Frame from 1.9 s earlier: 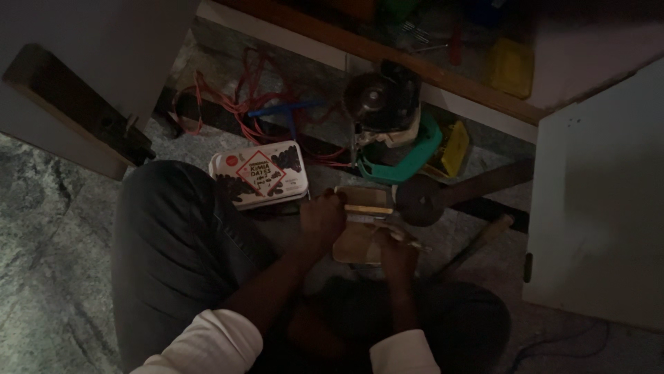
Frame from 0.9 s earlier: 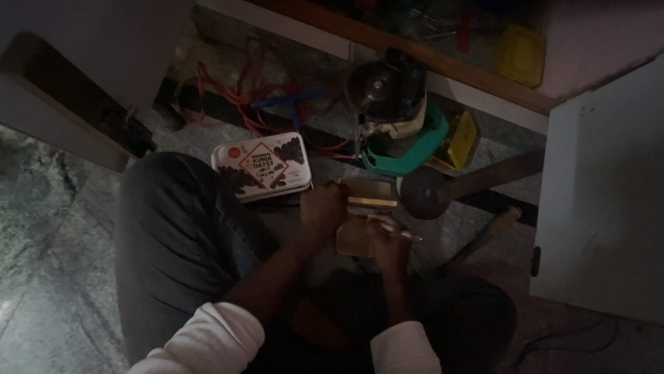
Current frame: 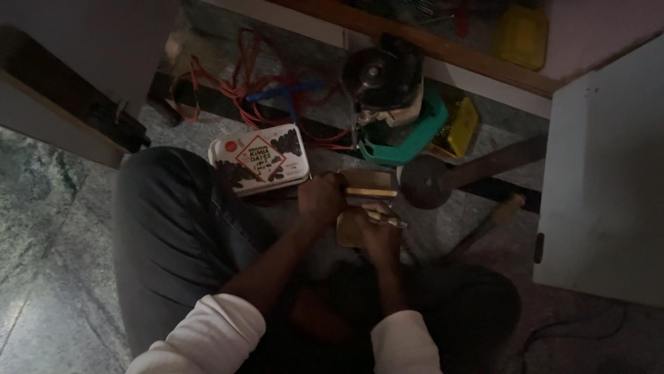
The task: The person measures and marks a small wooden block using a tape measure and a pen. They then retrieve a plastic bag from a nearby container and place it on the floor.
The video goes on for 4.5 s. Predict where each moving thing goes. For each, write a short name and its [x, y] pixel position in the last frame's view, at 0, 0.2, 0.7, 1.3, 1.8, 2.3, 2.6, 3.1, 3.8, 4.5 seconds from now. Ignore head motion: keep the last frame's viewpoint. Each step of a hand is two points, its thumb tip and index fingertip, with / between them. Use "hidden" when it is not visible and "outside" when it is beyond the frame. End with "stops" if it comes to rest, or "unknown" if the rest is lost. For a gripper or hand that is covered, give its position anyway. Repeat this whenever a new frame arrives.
pen with metallic tip: [385, 218] [384, 218] [428, 218] [399, 211] [429, 214] [430, 211] [428, 220] [418, 221] [412, 220] [409, 219]
left hand: [353, 204]/[345, 188] [347, 195]/[345, 188] [344, 188]/[338, 182] [341, 191]/[342, 185] [341, 193]/[346, 182] [341, 197]/[344, 180] [341, 190]/[343, 183] [339, 193]/[343, 169] [340, 194]/[341, 181] [339, 196]/[340, 182]
right hand: [360, 214]/[363, 208] [359, 214]/[363, 208] [427, 209]/[422, 205] [397, 199]/[396, 196] [417, 199]/[417, 194] [409, 201]/[403, 214] [404, 207]/[406, 205] [398, 210]/[398, 209] [391, 212]/[392, 207] [384, 210]/[386, 206]

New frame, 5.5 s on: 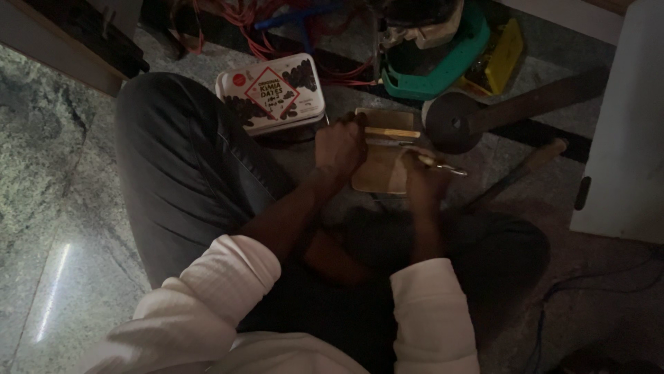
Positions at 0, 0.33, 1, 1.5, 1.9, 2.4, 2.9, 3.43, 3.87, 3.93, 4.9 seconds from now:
round white tape measure: [349, 141] [349, 142] [349, 141] [345, 137] [338, 133] [339, 134] [337, 134] [337, 134] [265, 61] [255, 55] hidden
pen with metallic tip: [436, 163] [421, 161] [423, 161] [412, 157] [407, 153] [404, 153] [402, 152] [472, 141] [471, 161] [469, 162] [449, 158]
left hand: [359, 134]/[360, 124] [360, 135]/[360, 124] [362, 132]/[361, 123] [363, 132]/[362, 124] [356, 130]/[353, 122] [360, 126]/[360, 118] [357, 132]/[355, 121] [351, 130]/[345, 112] [245, 17]/[261, 17] [230, 11]/[247, 12] [364, 172]/[352, 150]
right hand: [406, 156]/[411, 153] [391, 154]/[392, 148] [394, 151]/[395, 148] [382, 148]/[384, 141] [379, 147]/[379, 139] [378, 146]/[378, 141] [379, 148]/[379, 141] [493, 153]/[485, 156] [462, 147]/[455, 148] [458, 148]/[451, 149] [426, 149]/[421, 145]

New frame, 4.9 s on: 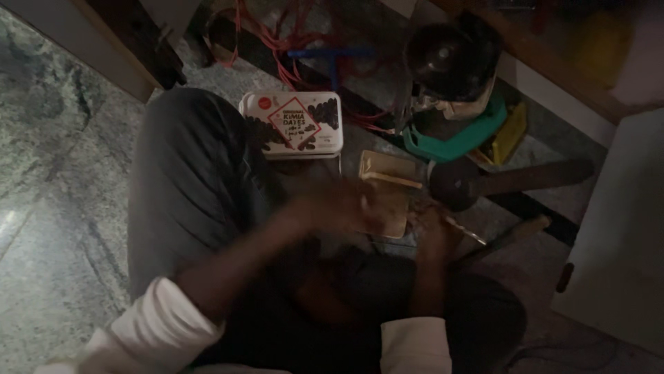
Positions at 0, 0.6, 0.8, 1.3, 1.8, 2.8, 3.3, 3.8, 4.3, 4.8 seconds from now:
pen with metallic tip: [452, 222] [443, 214] [443, 213] [444, 213] [430, 210] [422, 207] [420, 207] [412, 204] stops
left hand: [380, 230]/[369, 202] [373, 257]/[370, 241] [377, 254]/[372, 240] [375, 257]/[372, 243] [375, 262]/[376, 240] [376, 260]/[377, 240] [376, 267]/[379, 240] [378, 258]/[379, 238] stops
right hand: [432, 209]/[428, 203] [422, 200]/[420, 195] [421, 201]/[419, 196] [423, 199]/[419, 197] [407, 197]/[408, 193] [398, 195]/[399, 190] [397, 196]/[398, 190] [389, 192]/[391, 188] stops

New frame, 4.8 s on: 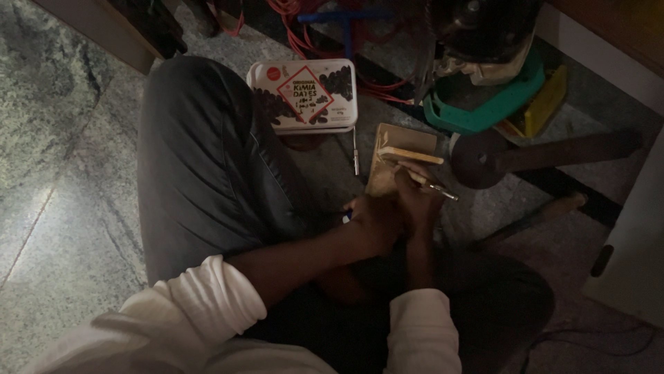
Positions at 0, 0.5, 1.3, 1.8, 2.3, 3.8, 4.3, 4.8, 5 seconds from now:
small wooden block with upright ridge: [403, 165] [406, 170] [408, 172] [415, 175] [424, 189] [410, 157] stops
round white tape measure: [350, 215] [350, 214] hidden hidden hidden [379, 173] [393, 143] [437, 191] [437, 213]
pen with metallic tip: [423, 181] [510, 209] [448, 199] [486, 201] [473, 206] [523, 196] hidden hidden hidden
left hand: [391, 244]/[392, 219] [388, 242]/[387, 225] [399, 157]/[393, 149] [394, 170]/[379, 160] [391, 175]/[369, 171] [389, 175]/[393, 161] [398, 160]/[407, 120] [446, 219]/[458, 175] [434, 227]/[437, 200]
right hand: [399, 170]/[401, 163] [485, 194]/[490, 179] [435, 198]/[436, 189] [468, 192]/[464, 192] [463, 198]/[469, 200] [489, 195]/[499, 189] [481, 203]/[486, 200] [429, 194]/[423, 192] [438, 195]/[428, 196]

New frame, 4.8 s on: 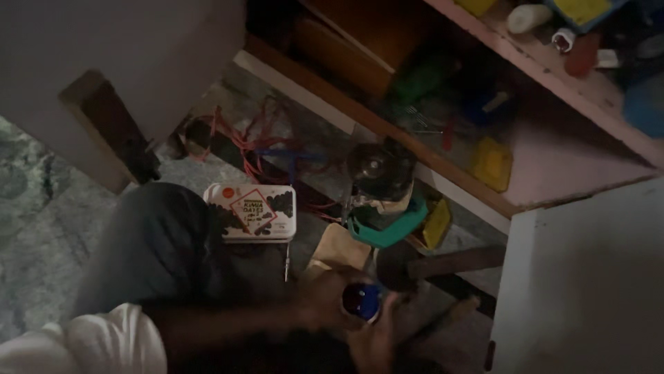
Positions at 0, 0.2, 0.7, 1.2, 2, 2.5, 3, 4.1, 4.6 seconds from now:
small wooden block with upright ridge: [338, 258] [338, 258] [338, 258] [338, 258] [348, 264] [351, 266] [342, 260] stops
round white tape measure: [362, 301] [364, 321] [353, 344] outside outside outside [417, 366] [350, 326] [418, 331]
white printed dates box lid: [250, 212] [250, 212] [250, 212] [250, 212] [250, 212] [250, 212] [250, 212] [250, 212] [267, 206]
left hand: [364, 330]/[375, 291] [356, 336]/[361, 310] [346, 313]/[356, 314] [342, 232]/[349, 238] [350, 257]/[349, 253] [349, 263]/[345, 257] [324, 251]/[325, 240] [347, 303]/[347, 300] [295, 221]/[306, 202]
right hand: [358, 302]/[354, 299] [365, 303]/[358, 303] [361, 314]/[340, 316] [328, 345]/[318, 351] [311, 353]/[310, 360] [305, 349]/[302, 354] [399, 327]/[396, 337] [364, 282]/[350, 297] [423, 294]/[410, 293]

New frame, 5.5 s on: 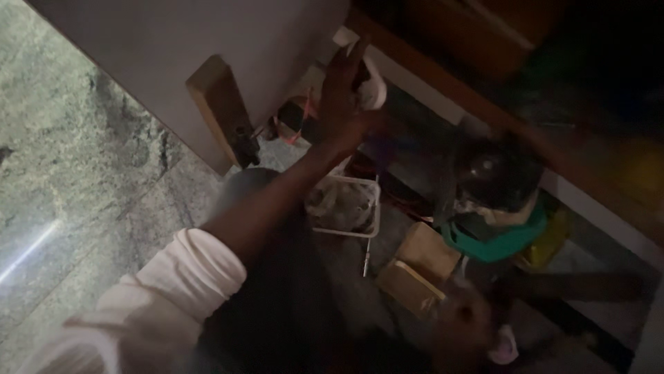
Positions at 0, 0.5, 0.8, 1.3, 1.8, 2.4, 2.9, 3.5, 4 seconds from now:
small clear plastic bag: [344, 206] [345, 191] [338, 183] [340, 181] [346, 188] [349, 188] [354, 194] [340, 206] [340, 206]
right hand: [467, 288]/[465, 289] [332, 215]/[335, 203] [321, 211]/[321, 198] [316, 198]/[318, 184] [322, 206]/[330, 191] [323, 180]/[330, 170] [325, 178]/[330, 170] [410, 301]/[412, 294] [370, 276]/[379, 268]

